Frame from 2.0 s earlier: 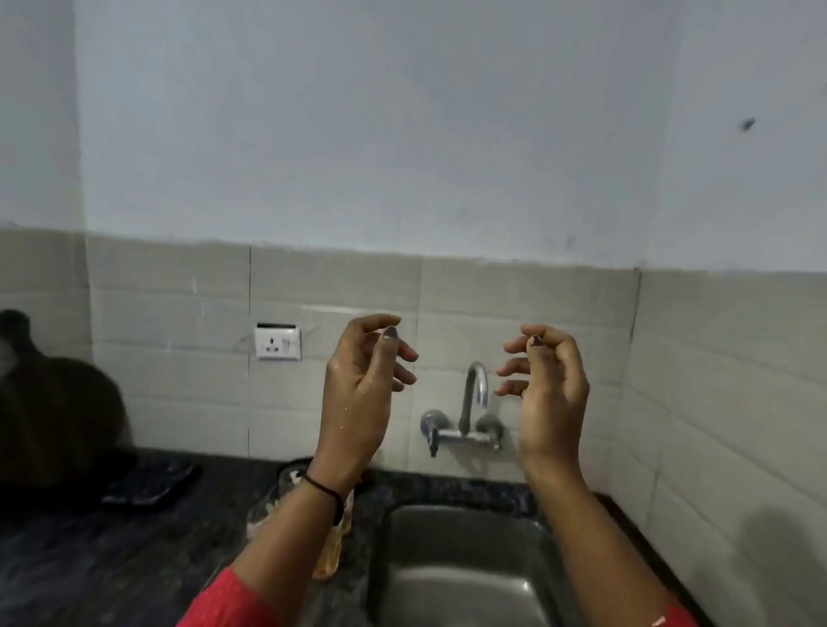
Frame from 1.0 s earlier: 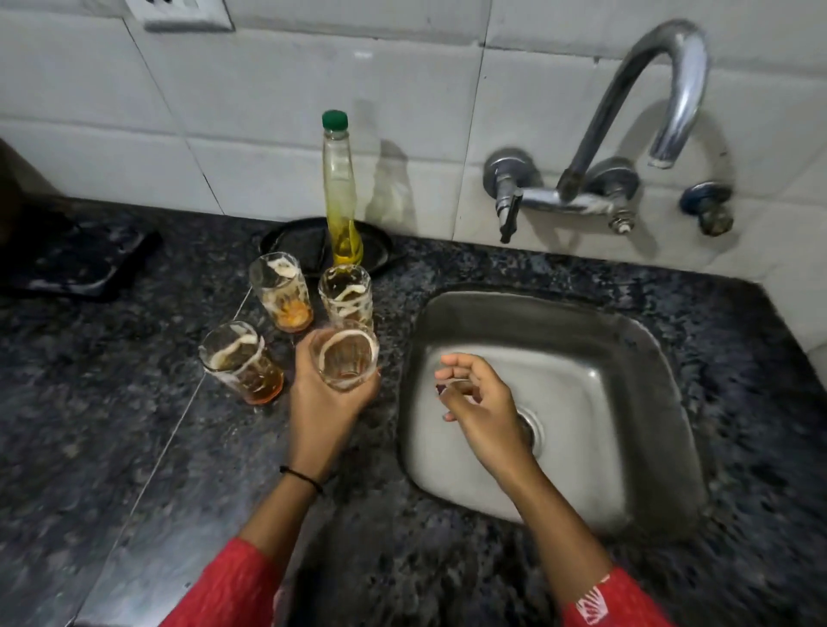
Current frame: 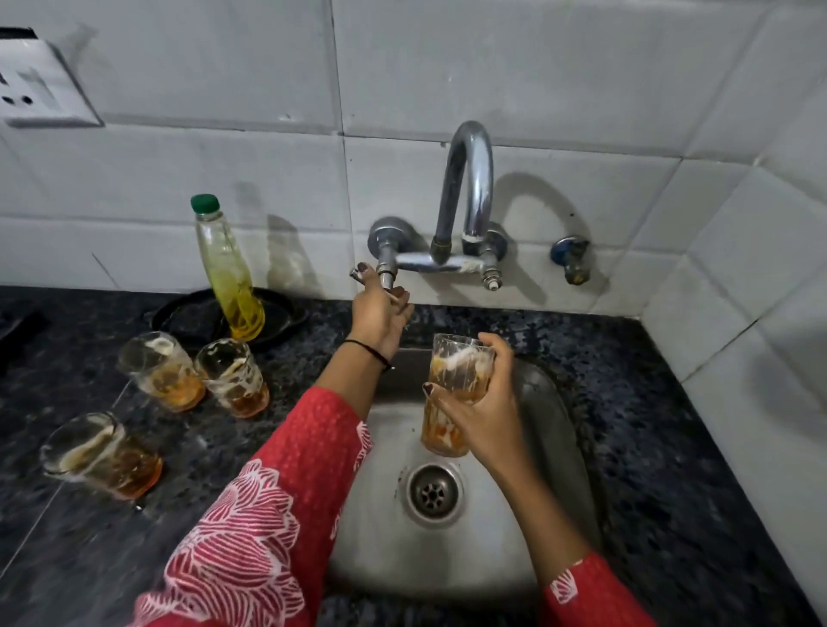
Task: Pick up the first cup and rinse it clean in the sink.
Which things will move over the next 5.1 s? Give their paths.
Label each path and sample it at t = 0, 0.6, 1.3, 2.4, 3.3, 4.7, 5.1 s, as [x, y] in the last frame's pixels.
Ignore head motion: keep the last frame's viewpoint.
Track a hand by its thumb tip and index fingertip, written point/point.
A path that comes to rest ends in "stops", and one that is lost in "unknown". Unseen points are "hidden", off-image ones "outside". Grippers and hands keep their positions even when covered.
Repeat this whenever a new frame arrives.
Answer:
clear ribbed drinking glass: [455, 393] [440, 429] [434, 427] [438, 388] [445, 390] [445, 408] [424, 400]
left hand: [366, 263]/[397, 275] [429, 408]/[464, 429] [402, 405]/[436, 415] [413, 373]/[444, 386] [420, 368]/[450, 383] unknown
right hand: [428, 395]/[472, 334] [436, 399]/[444, 385] [445, 449]/[426, 435] [439, 399]/[429, 395] [429, 395]/[413, 388] [405, 407]/[413, 378] [451, 393]/[448, 389]

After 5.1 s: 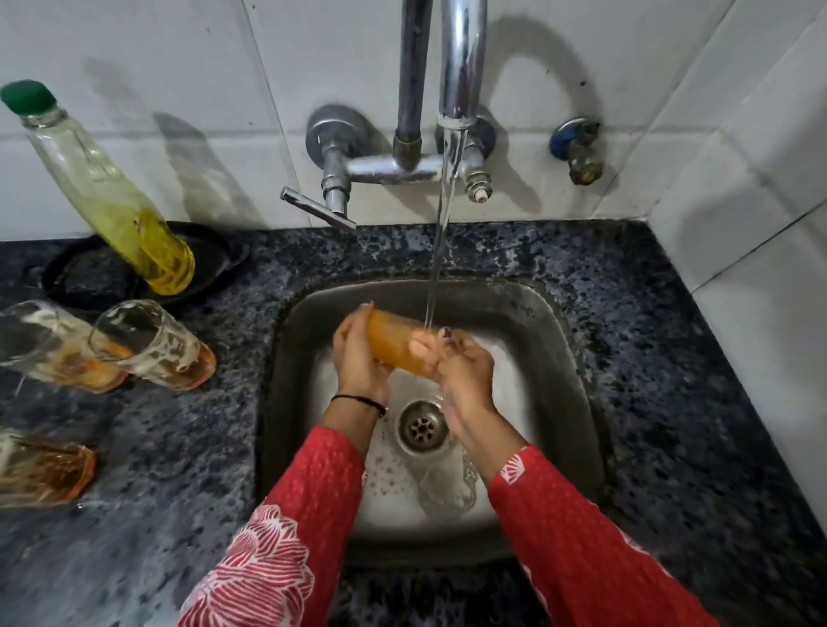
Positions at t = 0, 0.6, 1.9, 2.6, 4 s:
clear ribbed drinking glass: [403, 343] [448, 345] [417, 354] stops
left hand: [375, 303]/[377, 307] [443, 308]/[452, 305] [448, 369]/[448, 344] [444, 344]/[459, 334] [444, 337]/[459, 332]
right hand: [435, 334]/[431, 329] [472, 324]/[445, 325] [421, 311]/[424, 332] [417, 282]/[424, 312] [425, 290]/[433, 322]

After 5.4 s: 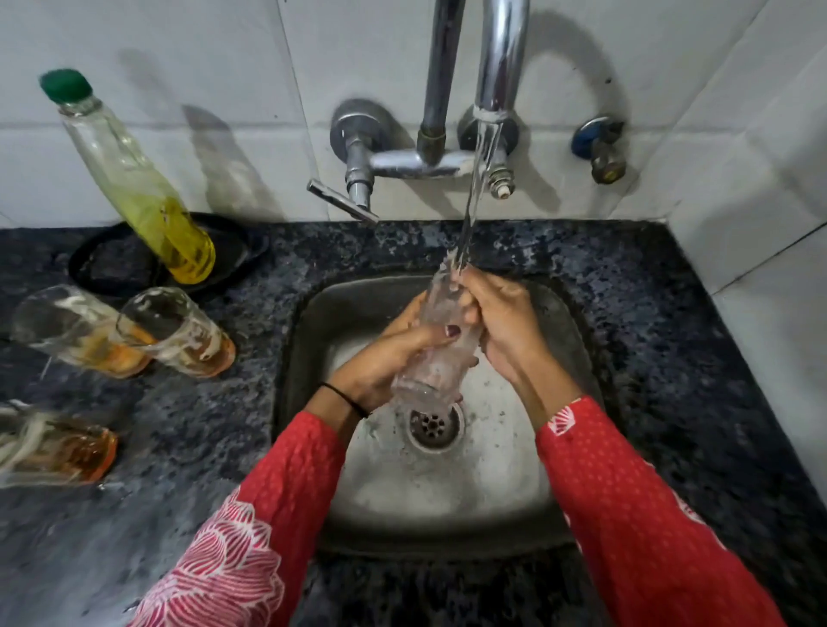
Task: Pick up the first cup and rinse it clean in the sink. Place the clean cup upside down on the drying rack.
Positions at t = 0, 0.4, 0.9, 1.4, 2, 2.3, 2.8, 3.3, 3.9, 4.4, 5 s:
clear ribbed drinking glass: [439, 340] [429, 351] [445, 326] [460, 350] [430, 336] [444, 312] [442, 301] [413, 368] outside outside outside
chrome tap lever handle: [342, 202] [342, 202] [342, 202] [342, 202] [342, 202] [342, 202] [358, 185] [347, 205] stops
left hand: [462, 346]/[465, 294] [453, 342]/[455, 306] [460, 365]/[441, 305] [463, 323]/[458, 308] [450, 388]/[427, 329] [443, 361]/[427, 291] [363, 197]/[359, 156] [417, 417]/[392, 336] outside outside outside
right hand: [455, 271]/[453, 293] [438, 277]/[442, 307] [436, 343]/[425, 341] [494, 352]/[485, 359] [415, 296]/[426, 276] [418, 316]/[462, 275] [417, 290]/[468, 240] [445, 349]/[402, 365] outside outside outside

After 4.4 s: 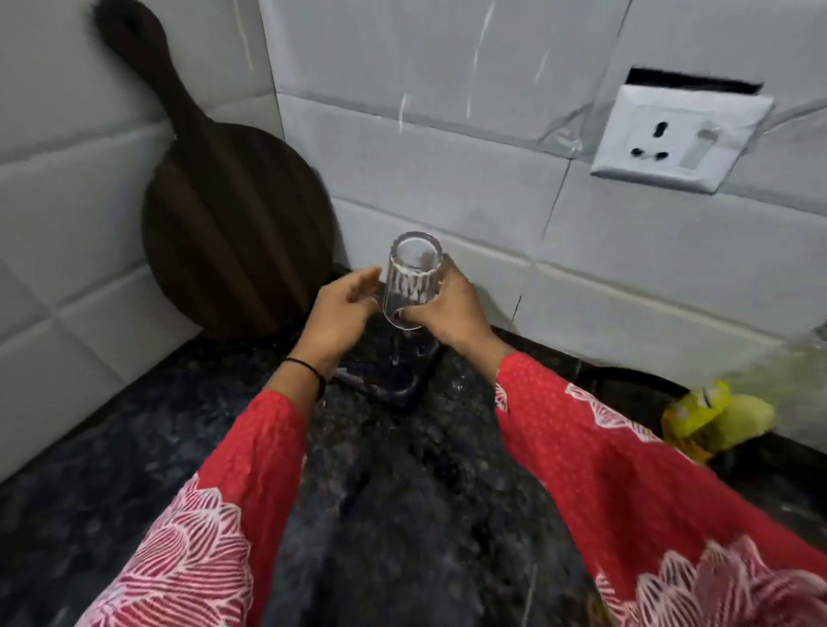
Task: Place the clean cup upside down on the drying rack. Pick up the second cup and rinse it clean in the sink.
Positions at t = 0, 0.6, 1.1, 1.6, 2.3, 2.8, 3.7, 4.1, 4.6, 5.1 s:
clear ribbed drinking glass: [412, 279] [377, 279] [376, 287] [375, 295] [375, 295] [375, 295] hidden hidden hidden hidden
clear ribbed drinking glass: [643, 620] [643, 620] [643, 620] [643, 620] outside outside outside outside outside outside
left hand: [374, 305]/[377, 272] [350, 306]/[358, 285] [402, 260]/[418, 239] outside/[660, 535] outside outside outside outside outside outside
right hand: [397, 311]/[417, 268] [366, 313]/[382, 281] [450, 269]/[445, 253] outside outside outside outside outside outside outside

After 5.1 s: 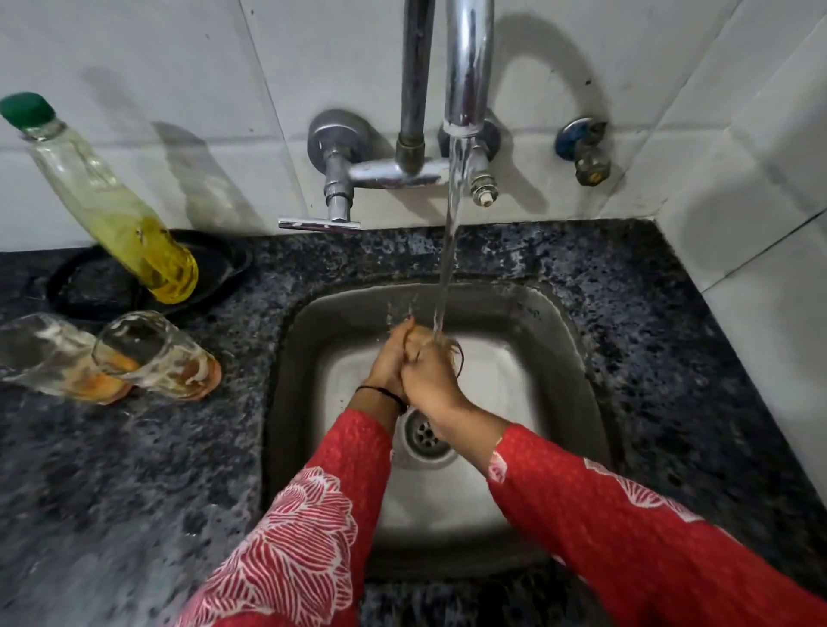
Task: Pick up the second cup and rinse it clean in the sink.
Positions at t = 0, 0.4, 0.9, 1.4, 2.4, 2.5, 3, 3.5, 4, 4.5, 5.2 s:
clear ribbed drinking glass: [433, 349] [424, 347] [440, 357] [436, 359] [429, 362] [423, 365] [424, 362] [444, 363] [422, 365] [442, 349] [432, 349]
left hand: [413, 324]/[434, 345] [421, 326]/[429, 345] [425, 327]/[435, 347] [419, 325]/[432, 346] [411, 327]/[442, 353] [405, 329]/[443, 358] [408, 336]/[444, 356] [472, 322]/[477, 325] [445, 371]/[452, 363] [459, 390]/[449, 344] [470, 369]/[439, 335]
right hand: [413, 336]/[402, 335] [404, 351]/[391, 342] [414, 355]/[406, 361] [406, 366]/[395, 354] [410, 375]/[400, 379] [435, 383]/[421, 381] [423, 389]/[414, 386] [476, 363]/[443, 356] [418, 291]/[427, 331] [438, 370]/[432, 379] [423, 319]/[440, 338]

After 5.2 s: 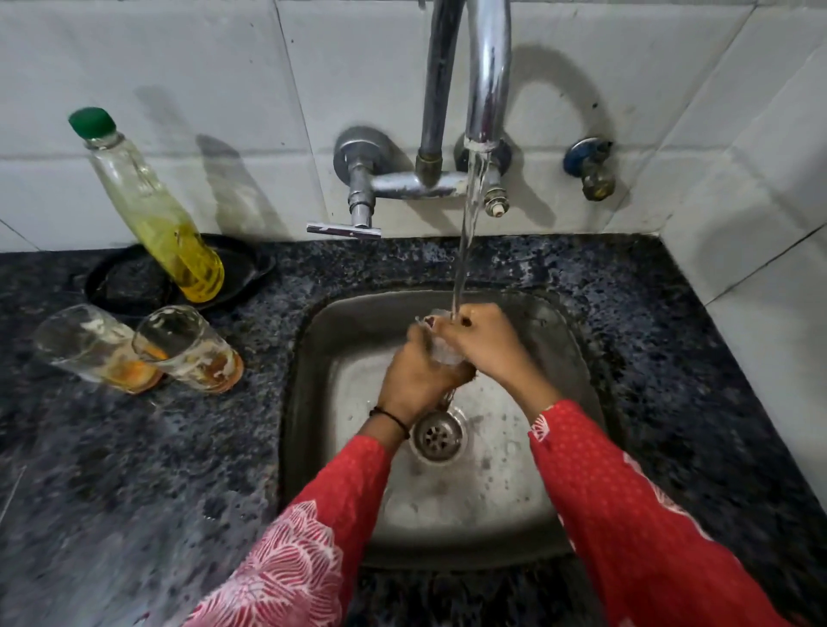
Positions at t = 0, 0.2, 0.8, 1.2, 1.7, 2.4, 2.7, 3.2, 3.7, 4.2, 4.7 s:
clear ribbed drinking glass: [442, 352] [434, 360] [446, 352] [450, 354] [435, 368] [434, 369] [440, 366] [435, 370] [464, 346] [430, 338] [443, 332]
left hand: [479, 370]/[449, 338] [446, 336]/[469, 341] [476, 365]/[467, 346] [481, 366]/[477, 354] [458, 351]/[476, 354] [466, 358]/[472, 357] [468, 365]/[479, 361] [465, 380]/[459, 337] [472, 349]/[460, 311] [398, 329]/[421, 326] [350, 216]/[349, 218]
right hand: [435, 322]/[452, 340] [444, 312]/[443, 327] [440, 312]/[444, 330] [449, 304]/[448, 329] [441, 313]/[438, 327] [443, 315]/[439, 324] [447, 309]/[443, 320] [419, 330]/[436, 320] [489, 318]/[474, 314] [429, 327]/[440, 303] [411, 342]/[442, 299]

